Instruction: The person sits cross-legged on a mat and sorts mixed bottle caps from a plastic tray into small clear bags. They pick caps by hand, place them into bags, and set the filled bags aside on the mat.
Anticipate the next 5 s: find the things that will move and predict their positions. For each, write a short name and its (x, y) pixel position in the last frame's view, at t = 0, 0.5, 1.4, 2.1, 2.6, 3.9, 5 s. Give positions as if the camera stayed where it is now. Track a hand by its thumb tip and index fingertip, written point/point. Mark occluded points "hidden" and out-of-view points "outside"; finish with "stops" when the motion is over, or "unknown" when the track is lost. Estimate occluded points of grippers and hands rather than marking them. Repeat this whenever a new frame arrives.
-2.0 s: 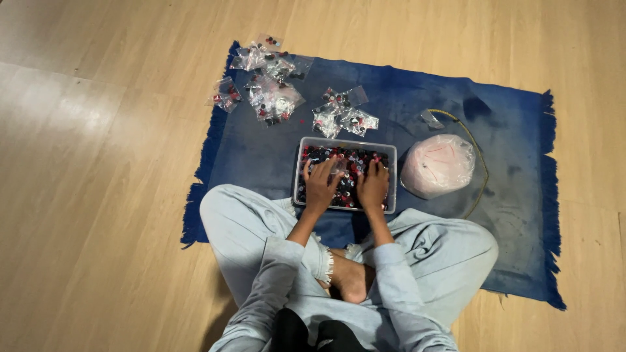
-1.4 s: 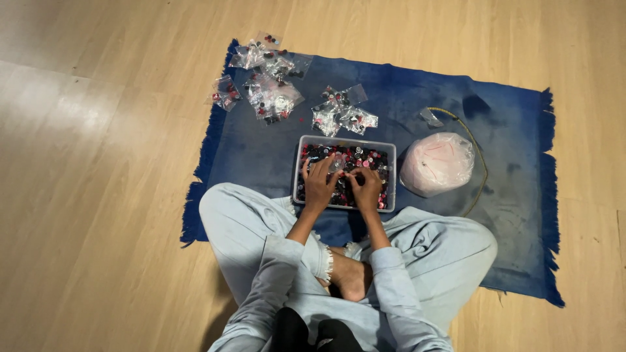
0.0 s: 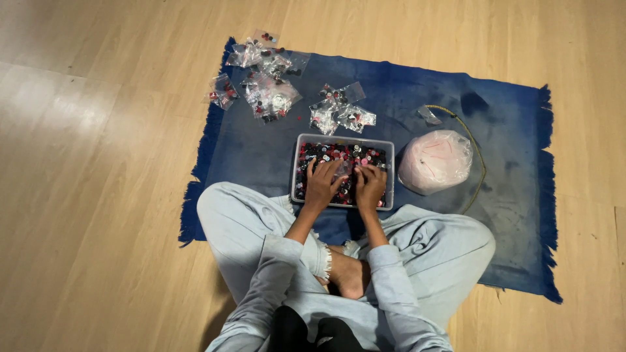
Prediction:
small clear plastic bag: (342, 168) (342, 171) (340, 165) (348, 171) (332, 163) (345, 170) (329, 163)
left hand: (347, 176)/(342, 159) (347, 178)/(344, 160) (344, 172)/(338, 156) (351, 180)/(348, 162) (337, 166)/(332, 151) (347, 176)/(344, 160) (335, 164)/(328, 149)

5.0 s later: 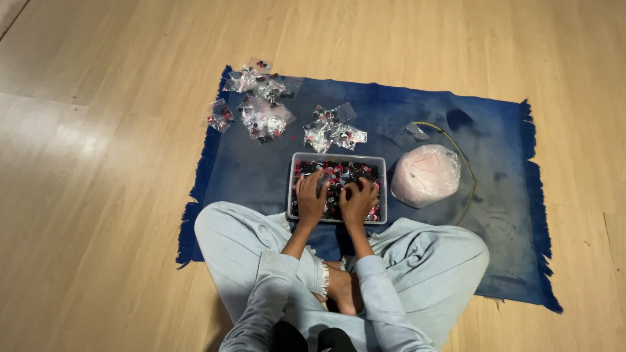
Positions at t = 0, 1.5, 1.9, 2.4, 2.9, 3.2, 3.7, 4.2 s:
small clear plastic bag: (324, 181) (335, 182) (334, 181) (339, 185) (331, 179) stops
left hand: (330, 182)/(322, 168) (337, 188)/(332, 172) (338, 188)/(331, 172) (340, 191)/(336, 174) (334, 185)/(328, 169) stops
right hand: (343, 191)/(347, 190) (337, 188)/(342, 187) (346, 187)/(347, 174) (351, 184)/(354, 182) (356, 182)/(363, 174) (328, 191)/(332, 178) (338, 186)/(341, 186) (338, 190)/(341, 187)

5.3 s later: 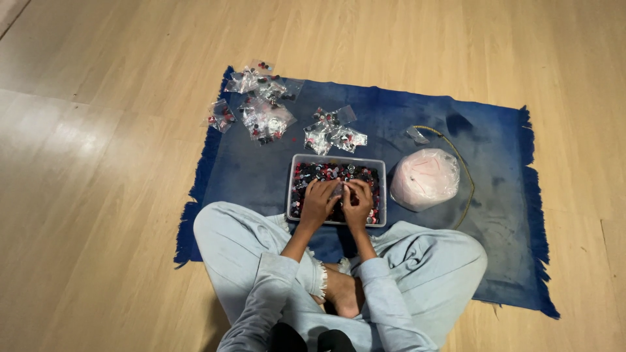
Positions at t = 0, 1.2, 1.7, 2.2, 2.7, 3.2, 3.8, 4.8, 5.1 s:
small clear plastic bag: (338, 189) (327, 180) (338, 189) (313, 175) (323, 179) (331, 182) (338, 190) (332, 181) (332, 181)
left hand: (341, 195)/(340, 180) (330, 185)/(324, 172) (340, 194)/(338, 177) (314, 180)/(305, 166) (326, 184)/(321, 168) (335, 188)/(331, 172) (340, 195)/(339, 178) (334, 186)/(330, 171) (334, 186)/(330, 171)
right hand: (345, 186)/(344, 183) (349, 186)/(348, 184) (343, 184)/(343, 180) (310, 206)/(308, 194) (341, 191)/(344, 188) (345, 186)/(354, 184) (339, 187)/(346, 184) (343, 188)/(342, 182) (345, 187)/(348, 185)

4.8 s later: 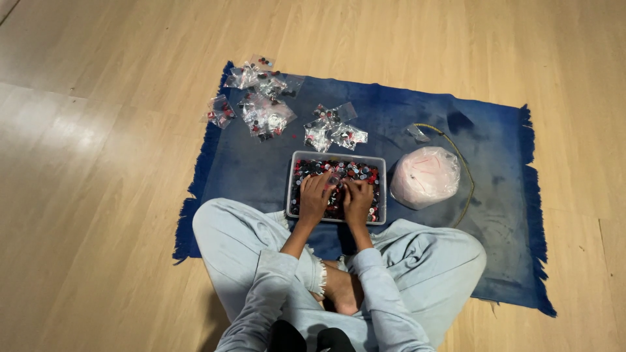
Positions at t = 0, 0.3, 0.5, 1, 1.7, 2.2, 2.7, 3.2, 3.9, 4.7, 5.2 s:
small clear plastic bag: (334, 180) (334, 180) (334, 179) (334, 179) (340, 187) (327, 178) (330, 180) (334, 182) (327, 177) (315, 175) (322, 177)
left hand: (335, 184)/(331, 169) (336, 185)/(332, 169) (336, 186)/(331, 170) (336, 186)/(332, 171) (342, 193)/(341, 176) (330, 182)/(324, 167) (334, 185)/(327, 170) (336, 188)/(333, 172) (328, 182)/(323, 168) (320, 178)/(311, 165) (327, 180)/(319, 166)
right hand: (344, 186)/(343, 181) (346, 185)/(349, 183) (337, 191)/(345, 188) (343, 186)/(347, 181) (346, 183)/(353, 178) (327, 194)/(329, 190) (348, 184)/(350, 184) (353, 183)/(357, 179) (342, 188)/(344, 187) (319, 206)/(319, 195) (347, 187)/(350, 186)

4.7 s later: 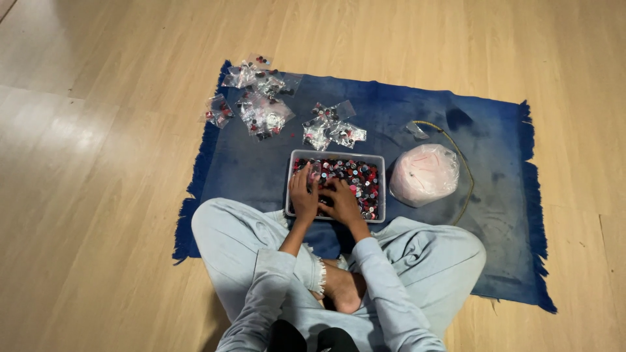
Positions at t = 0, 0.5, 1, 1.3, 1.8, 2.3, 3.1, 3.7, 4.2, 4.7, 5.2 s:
small clear plastic bag: (314, 173) (321, 176) (323, 175) (327, 178) (336, 186) (307, 172) (327, 179) (336, 187) (324, 176) (329, 178) (336, 187)
left hand: (319, 177)/(309, 163) (326, 178)/(318, 164) (328, 179)/(320, 165) (332, 182)/(325, 168) (339, 191)/(339, 175) (308, 175)/(303, 162) (331, 182)/(325, 169) (339, 191)/(340, 176) (328, 180)/(320, 165) (333, 184)/(326, 169) (340, 192)/(339, 175)
right hand: (318, 204)/(318, 194) (346, 185)/(349, 184) (346, 185)/(347, 178) (346, 184)/(351, 178) (342, 186)/(348, 178) (311, 210)/(308, 194) (354, 184)/(355, 174) (341, 188)/(342, 186) (340, 189)/(344, 183) (346, 187)/(348, 186) (344, 186)/(345, 185)

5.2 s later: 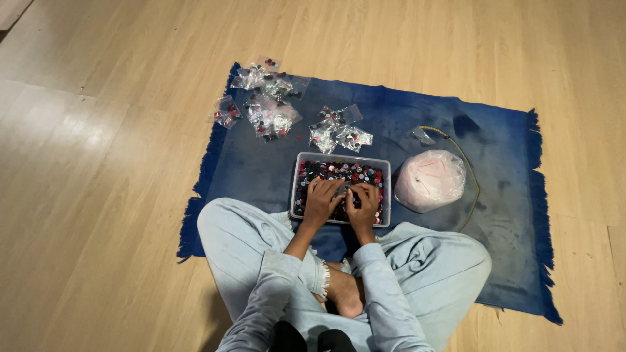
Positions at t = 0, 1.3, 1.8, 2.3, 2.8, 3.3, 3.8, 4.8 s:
small clear plastic bag: (341, 190) (339, 184) (327, 180) (325, 178) (338, 184) stops
left hand: (346, 195)/(345, 178) (343, 190)/(338, 174) (332, 181)/(324, 167) (330, 180)/(322, 167) (340, 190)/(336, 174) (338, 186)/(330, 171) stops
right hand: (350, 189)/(350, 188) (351, 185)/(353, 185) (344, 190)/(351, 178) (344, 189)/(352, 192) (350, 185)/(352, 185) (343, 184)/(344, 173) (355, 177)/(359, 178) (343, 186)/(347, 184)

